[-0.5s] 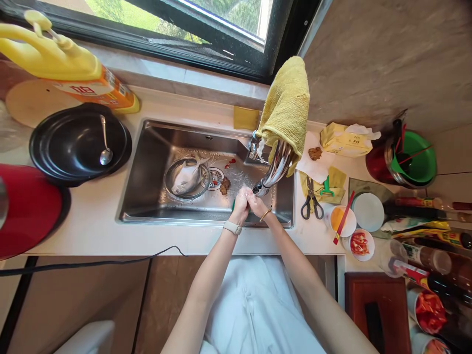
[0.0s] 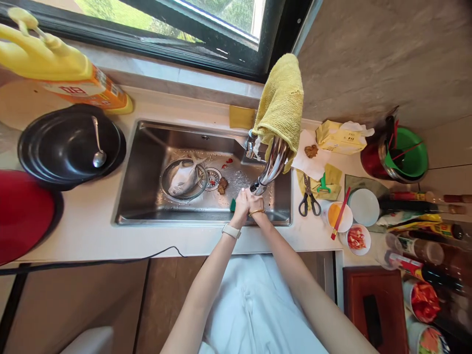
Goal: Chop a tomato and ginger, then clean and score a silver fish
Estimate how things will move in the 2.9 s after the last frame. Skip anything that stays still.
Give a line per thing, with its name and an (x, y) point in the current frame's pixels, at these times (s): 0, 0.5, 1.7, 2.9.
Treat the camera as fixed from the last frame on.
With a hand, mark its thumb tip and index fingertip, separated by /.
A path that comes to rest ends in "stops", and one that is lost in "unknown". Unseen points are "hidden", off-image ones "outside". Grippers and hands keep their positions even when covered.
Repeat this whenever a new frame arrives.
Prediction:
right hand: (239, 191)/(241, 195) (249, 190)/(252, 200) (244, 189)/(241, 197) (241, 191)/(246, 201)

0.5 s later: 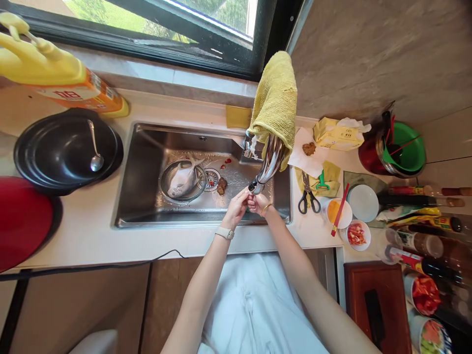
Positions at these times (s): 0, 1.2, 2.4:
right hand: (248, 189)/(251, 199) (243, 189)/(240, 196) (239, 190)/(245, 200)

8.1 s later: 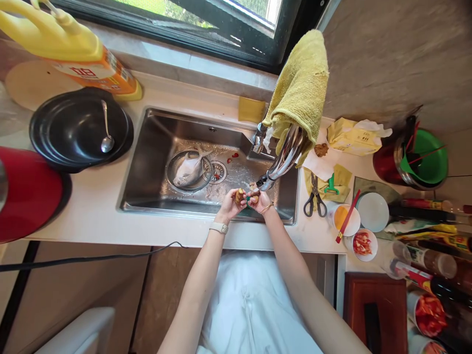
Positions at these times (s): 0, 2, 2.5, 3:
knobby ginger root: (240, 198) (250, 192) stops
left hand: (240, 189)/(243, 193) (250, 182)/(250, 180) (254, 184)/(253, 192) (245, 178)/(254, 186)

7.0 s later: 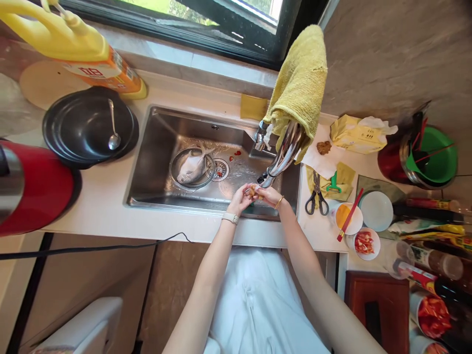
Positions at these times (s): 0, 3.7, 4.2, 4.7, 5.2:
left hand: (248, 184)/(251, 185) (257, 184)/(256, 189) (248, 181)/(250, 178) (243, 181)/(246, 176) (253, 184)/(247, 175)
right hand: (252, 190)/(253, 190) (246, 178)/(244, 178) (253, 182)/(251, 184) (254, 185)/(256, 179) (251, 182)/(251, 179)

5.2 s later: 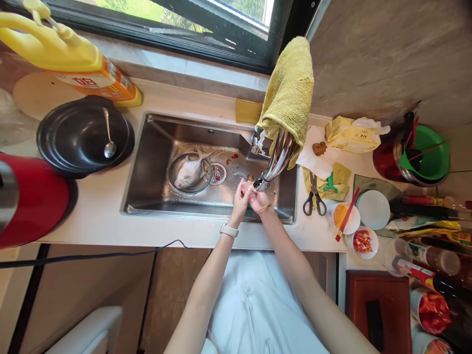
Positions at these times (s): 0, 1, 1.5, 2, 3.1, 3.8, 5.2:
knobby ginger root: (249, 191) (250, 191) (251, 191) (250, 196) (271, 197) (282, 213) (367, 328)
black cleaver knife: (375, 324) (375, 324) (375, 324) (375, 324) (375, 324) (375, 324) (358, 307)
left hand: (250, 188)/(245, 179) (253, 186)/(250, 180) (250, 180)/(258, 182) (250, 188)/(251, 191) (274, 202)/(272, 192) (283, 218)/(280, 210) (376, 340)/(366, 330)

